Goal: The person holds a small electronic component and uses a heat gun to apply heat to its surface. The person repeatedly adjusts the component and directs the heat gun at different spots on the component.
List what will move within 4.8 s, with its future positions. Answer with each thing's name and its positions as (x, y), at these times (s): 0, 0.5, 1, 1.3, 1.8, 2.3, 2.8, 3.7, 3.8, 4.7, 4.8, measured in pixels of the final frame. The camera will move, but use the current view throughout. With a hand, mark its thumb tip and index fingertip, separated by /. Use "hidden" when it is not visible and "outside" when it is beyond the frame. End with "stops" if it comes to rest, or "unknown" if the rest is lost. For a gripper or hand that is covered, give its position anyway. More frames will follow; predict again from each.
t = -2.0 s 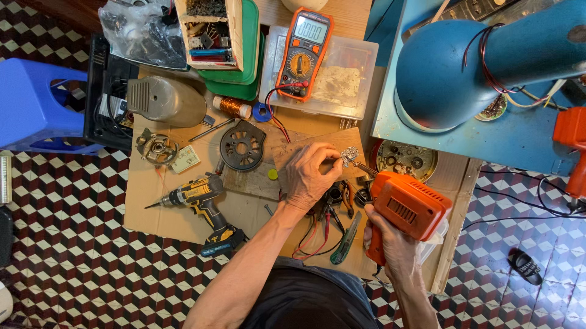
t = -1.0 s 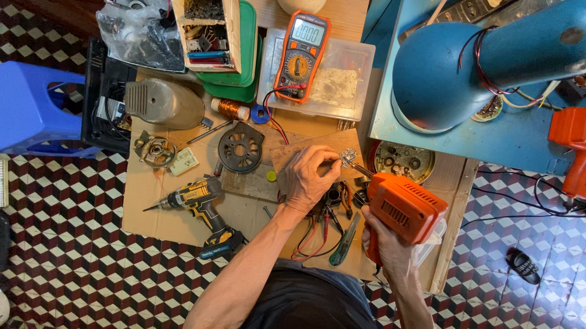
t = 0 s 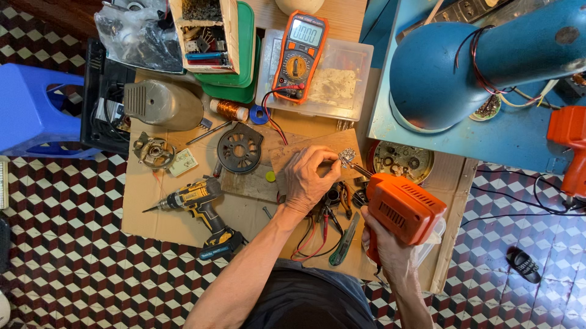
orange soldering heat gun: (403, 208) (399, 211) (403, 209) (426, 210) (539, 184) (540, 184) (544, 184) (556, 187) (557, 187) (546, 173) (547, 174)
small metallic electronic component: (346, 157) (346, 157) (345, 157) (346, 157) (353, 152) stops
left hand: (337, 162)/(332, 158) (335, 162)/(332, 158) (335, 162)/(332, 158) (335, 163)/(331, 159) (342, 154)/(339, 150) stops
right hand: (367, 214)/(367, 214) (369, 218)/(377, 205) (370, 215)/(375, 208) (387, 212)/(387, 207) (489, 170)/(492, 171) (491, 168)/(494, 170) (497, 167)/(496, 170) (508, 171)/(505, 169) (508, 172)/(505, 170) (496, 159)/(497, 160) (496, 161)/(496, 161)

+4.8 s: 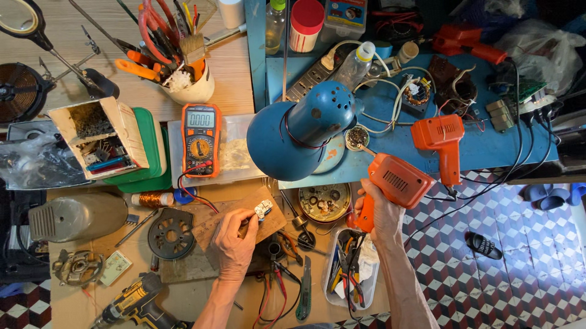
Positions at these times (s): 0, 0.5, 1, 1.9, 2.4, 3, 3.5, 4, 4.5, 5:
orange soldering heat gun: (399, 181) (402, 183) (396, 182) (393, 186) (397, 194) (349, 247) (332, 251) (331, 255) (333, 254) (337, 250)
small metallic electronic component: (263, 209) (262, 209) (261, 209) (260, 210) (258, 211) (257, 219) (261, 222) (262, 225) (261, 226) (258, 221)
left hand: (254, 217)/(250, 213) (253, 216)/(249, 212) (252, 217)/(248, 213) (251, 218)/(247, 214) (250, 219)/(246, 215) (248, 228)/(244, 224) (254, 230)/(248, 227) (252, 231)/(248, 229) (253, 232)/(249, 229) (252, 224)/(251, 219)
right hand: (366, 183)/(369, 183) (369, 185)/(372, 184) (363, 184)/(367, 182) (362, 188)/(373, 180) (364, 194)/(371, 189) (319, 262)/(318, 255) (303, 267)/(306, 262) (304, 275)/(305, 269) (303, 272)/(306, 269) (308, 269)/(306, 260)

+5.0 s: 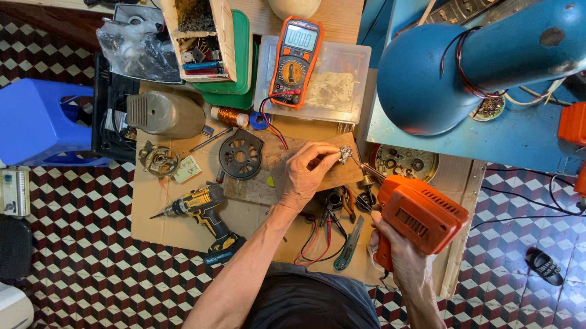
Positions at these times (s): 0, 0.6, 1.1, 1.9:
orange soldering heat gun: (420, 215) (420, 207) (413, 207) (406, 205)
right hand: (379, 221)/(379, 211) (380, 213)/(380, 211) (375, 214)/(373, 219) (369, 212)/(369, 218)

